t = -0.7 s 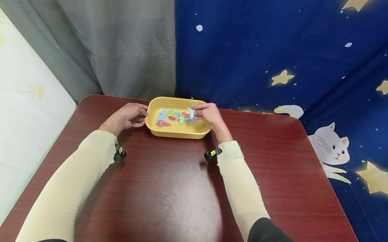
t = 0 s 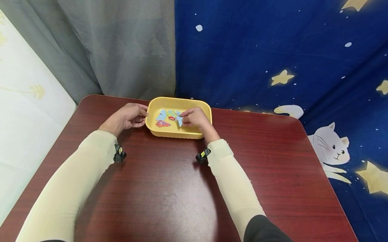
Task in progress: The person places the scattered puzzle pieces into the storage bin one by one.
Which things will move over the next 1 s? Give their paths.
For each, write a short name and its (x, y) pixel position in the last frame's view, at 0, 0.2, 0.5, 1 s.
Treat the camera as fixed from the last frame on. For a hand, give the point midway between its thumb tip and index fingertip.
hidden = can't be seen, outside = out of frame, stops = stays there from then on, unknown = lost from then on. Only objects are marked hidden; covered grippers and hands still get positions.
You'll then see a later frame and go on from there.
right hand: (177, 119) (175, 121) (173, 123) (171, 124)

